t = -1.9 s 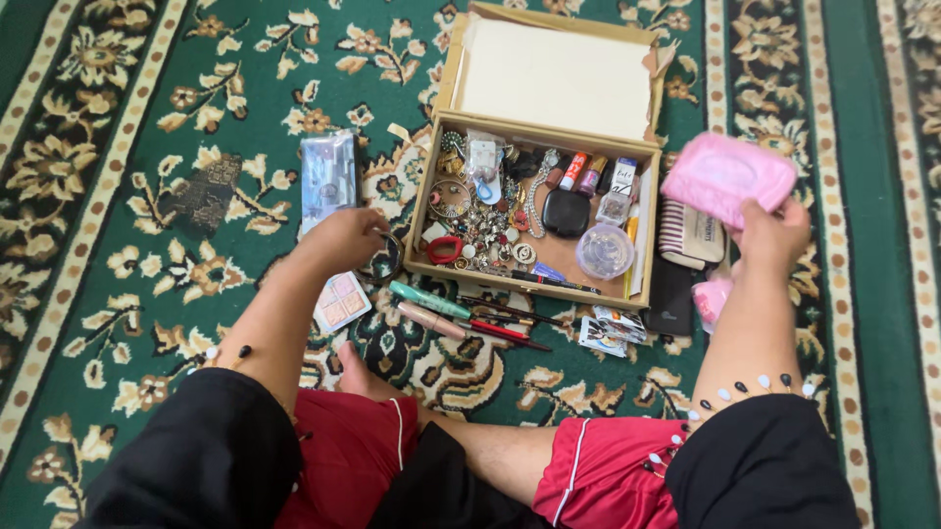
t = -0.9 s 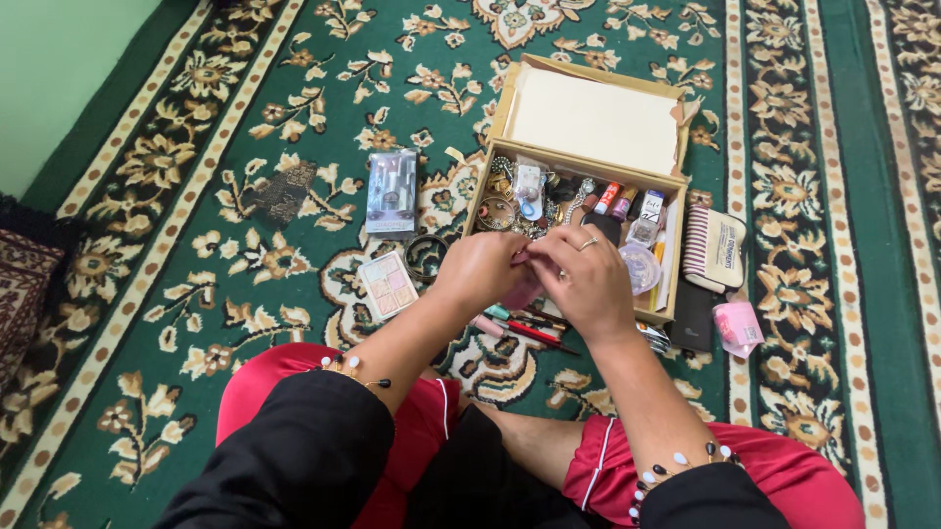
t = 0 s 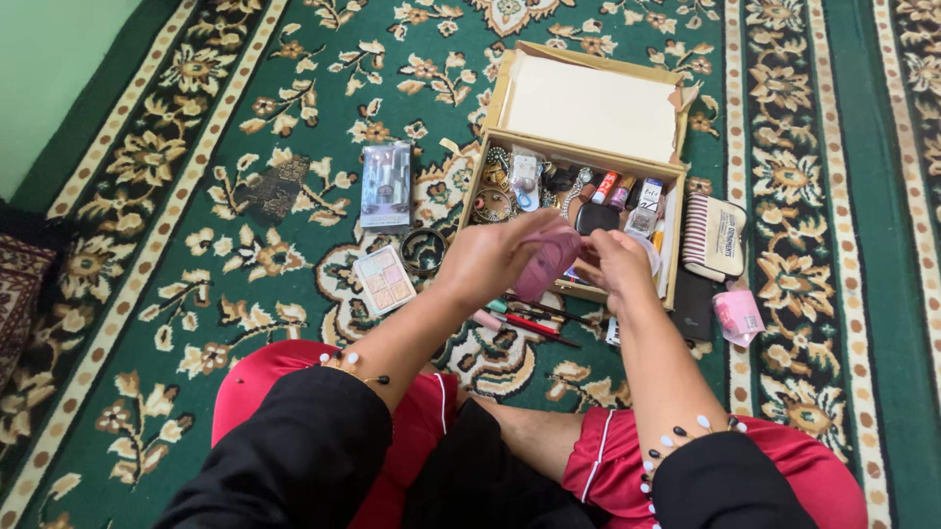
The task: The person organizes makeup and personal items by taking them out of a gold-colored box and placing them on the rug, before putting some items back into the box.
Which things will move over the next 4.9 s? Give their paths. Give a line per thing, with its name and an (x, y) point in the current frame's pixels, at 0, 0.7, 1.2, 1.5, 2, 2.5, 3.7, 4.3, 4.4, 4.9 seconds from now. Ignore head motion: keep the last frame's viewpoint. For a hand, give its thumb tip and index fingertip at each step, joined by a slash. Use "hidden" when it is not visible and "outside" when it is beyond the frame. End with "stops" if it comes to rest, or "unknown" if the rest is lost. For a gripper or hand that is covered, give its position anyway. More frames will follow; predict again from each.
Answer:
pink mesh zipper pouch: (547, 260) (492, 246) (474, 242) (474, 242) (497, 226) (504, 220) (512, 246) (498, 237) (507, 231) (510, 237)
left hand: (542, 247)/(554, 209) (461, 225)/(467, 217) (450, 249)/(454, 243) (450, 246)/(455, 240) (474, 238)/(479, 226) (472, 223)/(469, 216) (508, 238)/(499, 230) (473, 200)/(468, 205) (471, 200)/(466, 209) (505, 228)/(498, 224)
right hand: (594, 236)/(589, 242) (553, 232)/(548, 237) (530, 274)/(533, 266) (540, 258)/(544, 256) (518, 214)/(521, 206) (555, 237)/(554, 215) (511, 241)/(518, 225) (521, 230)/(530, 222) (527, 228)/(538, 219) (516, 235)/(520, 222)

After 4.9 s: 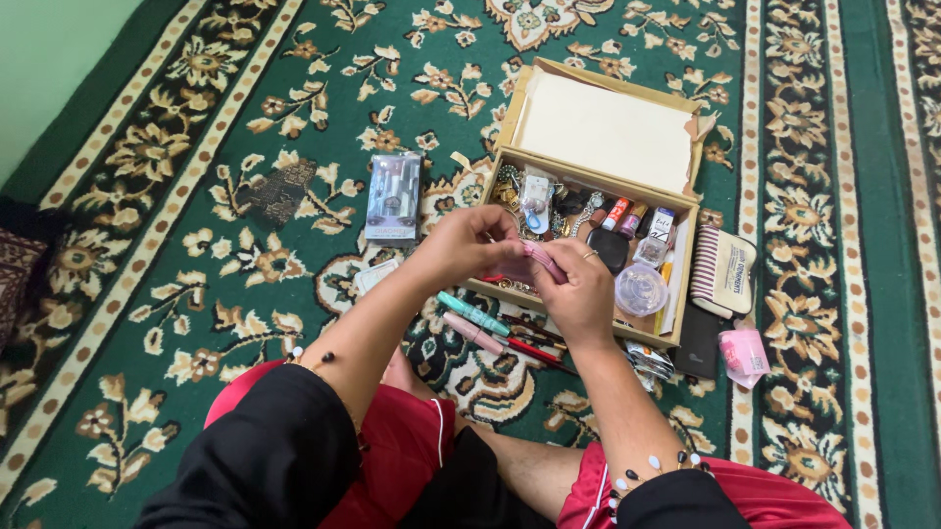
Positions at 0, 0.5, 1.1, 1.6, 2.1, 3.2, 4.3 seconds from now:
pink mesh zipper pouch: (526, 262) (517, 235) (527, 250) (744, 249) (753, 283) (739, 281) (739, 281)
round clear plastic container: (641, 289) (641, 289) (641, 289) (641, 289) (641, 289) (604, 275) (518, 258)
left hand: (519, 250)/(512, 245) (459, 204)/(453, 206) (484, 215)/(480, 217) (485, 239)/(483, 236) (474, 304)/(477, 280) (474, 298)/(475, 275) (512, 269)/(505, 272)
right hand: (531, 258)/(535, 245) (544, 246)/(550, 234) (536, 250)/(541, 237) (783, 253)/(799, 234) (788, 267)/(816, 256) (603, 311)/(630, 257) (510, 292)/(530, 224)

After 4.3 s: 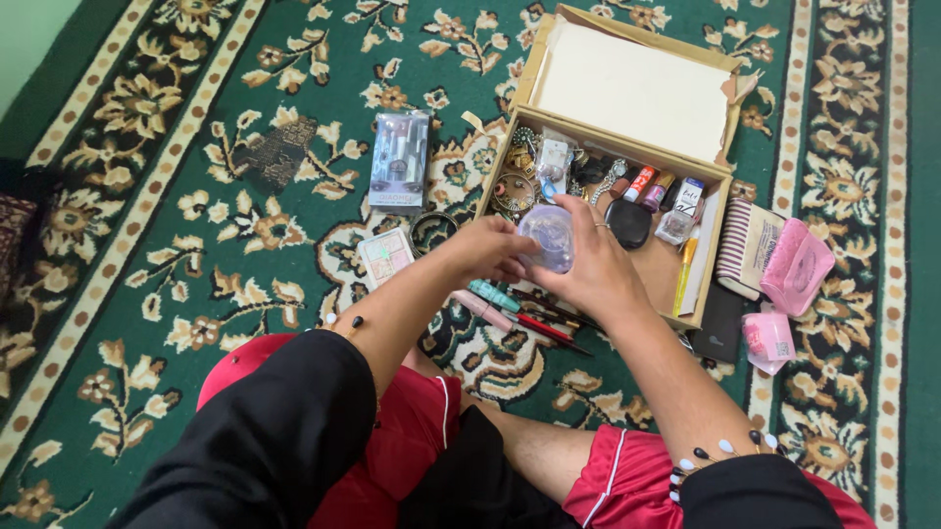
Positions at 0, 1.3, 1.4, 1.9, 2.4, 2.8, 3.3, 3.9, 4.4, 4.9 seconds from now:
dark bangle: (434, 232) (434, 232) (434, 232) (434, 232) (434, 232) (434, 232) (429, 227) (347, 141) (370, 158) (370, 158)
round clear plastic container: (545, 238) (444, 173) stops
clear bluish rectangular box: (400, 160) (400, 160) (400, 160) (363, 136) (372, 136) stops
pastel eyeshadow palette: (387, 257) (387, 257) (387, 257) (387, 257) (387, 257) (387, 257) (387, 257) (387, 257) (387, 257) (369, 218)
left hand: (535, 243)/(526, 245) (442, 188)/(429, 194) (438, 188)/(425, 196) (412, 185)/(391, 176) (396, 191)/(385, 174) (422, 205)/(396, 189) (411, 224)/(397, 210) (333, 164)/(325, 167) (385, 217)/(319, 202) (386, 227)/(323, 187)
right hand: (533, 270)/(559, 196) (573, 239)/(585, 191) (574, 238)/(586, 191) (575, 238)/(587, 191) (577, 239)/(591, 191) (577, 239)/(591, 192) (581, 239)/(593, 191) (586, 236)/(593, 189) (592, 234)/(603, 188) (651, 223)/(671, 186)

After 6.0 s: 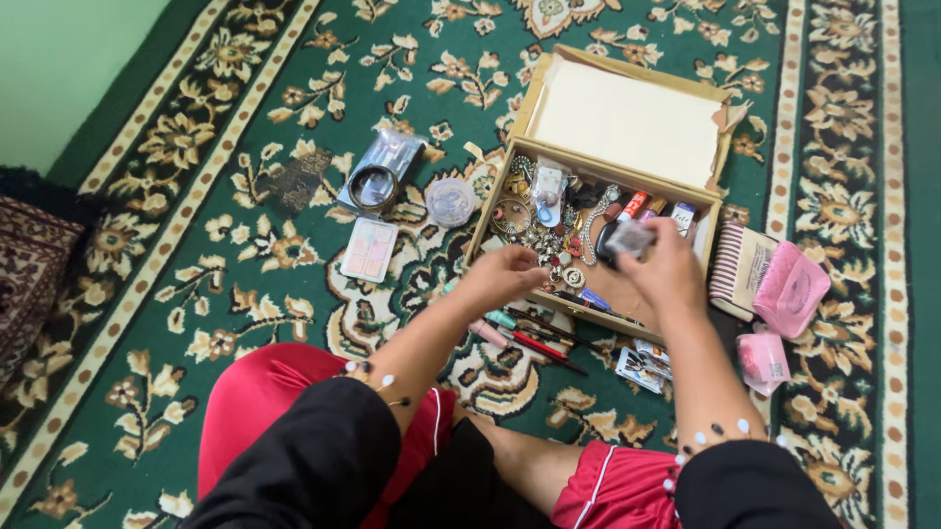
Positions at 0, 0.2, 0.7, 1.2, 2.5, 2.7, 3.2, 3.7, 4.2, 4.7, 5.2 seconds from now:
small clear square case: (631, 240) (576, 258) (435, 218) (424, 233) stops
black rounded case: (610, 245) (610, 245) (610, 245) (610, 245) (611, 251) (588, 241) (487, 232) (415, 268) (417, 271) (411, 271) (395, 264)
left hand: (545, 276)/(534, 260) (555, 262)/(557, 268) (431, 217)/(430, 225) (422, 234)/(414, 244) (466, 236)/(469, 229) (488, 228)/(481, 214) (468, 234)/(460, 236) (404, 265)/(382, 279) (405, 269)/(389, 282) (384, 260)/(384, 273) (391, 250)/(388, 259)
right hand: (621, 254)/(649, 226) (568, 277)/(589, 241) (587, 272)/(602, 240) (619, 272)/(632, 245) (607, 259)/(632, 239) (593, 242)/(612, 223) (544, 247)/(549, 218) (601, 251)/(598, 241) (601, 251)/(598, 243) (603, 252)/(601, 243) (611, 253)/(609, 244)

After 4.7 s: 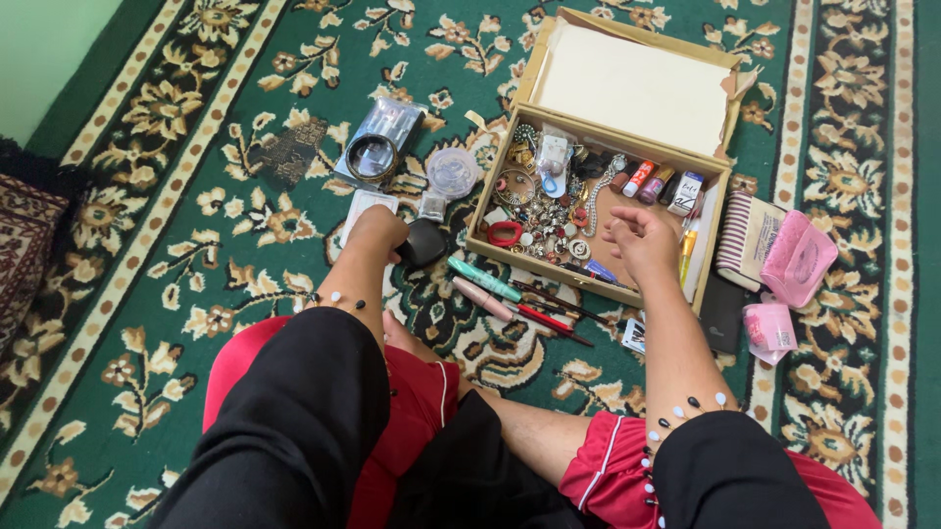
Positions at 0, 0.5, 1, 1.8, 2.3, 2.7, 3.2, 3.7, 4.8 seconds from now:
small white and blue carton: (685, 194) (685, 194) (685, 194) (684, 185) (569, 283) (576, 305) (593, 317) (602, 322) (602, 322)
black makeup pencil: (590, 272) (590, 272) (590, 272) (590, 272) (590, 272) (590, 272) (590, 272) (590, 272) (600, 249)
left hand: (393, 233)/(393, 246) (400, 222)/(397, 231) (468, 215)/(467, 214) (468, 222)/(466, 219) stops
right hand: (615, 221)/(613, 212) (624, 222)/(622, 213) (672, 224)/(680, 207) (681, 200)/(696, 214) (587, 301)/(590, 284) (601, 317)/(597, 299) (627, 334)/(622, 315) (616, 263)/(620, 254) (618, 263)/(616, 261)

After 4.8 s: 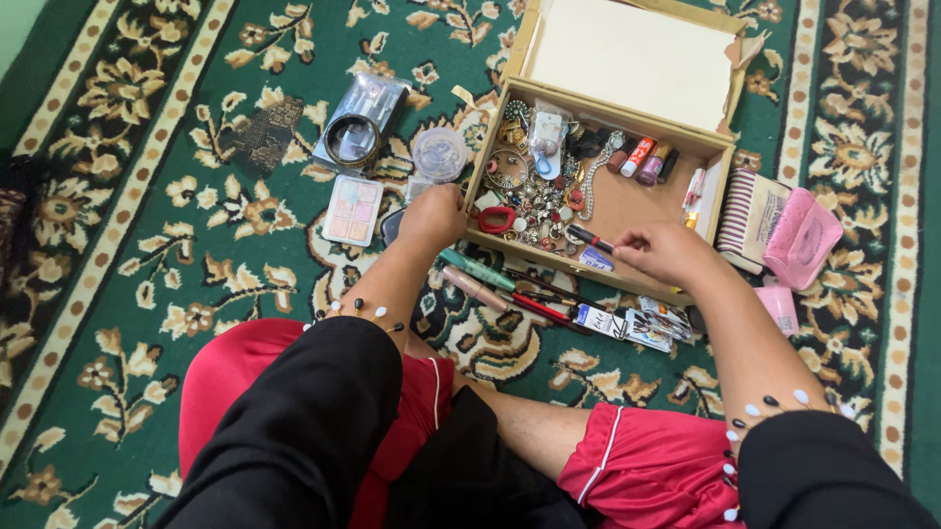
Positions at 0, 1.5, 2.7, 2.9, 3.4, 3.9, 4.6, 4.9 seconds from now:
pastel eyeshadow palette: (351, 210) (351, 210) (351, 210) (351, 210) (350, 210) (359, 198) (349, 179) (344, 197)
black rounded case: (393, 228) (393, 228) (393, 228) (412, 234) (432, 227) stops
black makeup pencil: (600, 244) (523, 331) (510, 334) stops
left hand: (461, 217)/(456, 208) (461, 214)/(457, 206) (395, 200)/(391, 202) (411, 229)/(383, 221) (406, 214)/(384, 195) (376, 227)/(330, 196) (354, 197)/(319, 170) (427, 210)/(428, 199)
right hand: (618, 258)/(616, 255) (535, 340)/(545, 319) (539, 320)/(548, 308) (531, 311)/(540, 297) (529, 309)/(539, 298) (528, 307)/(536, 297) (531, 305)/(538, 292) (555, 291)/(559, 280)

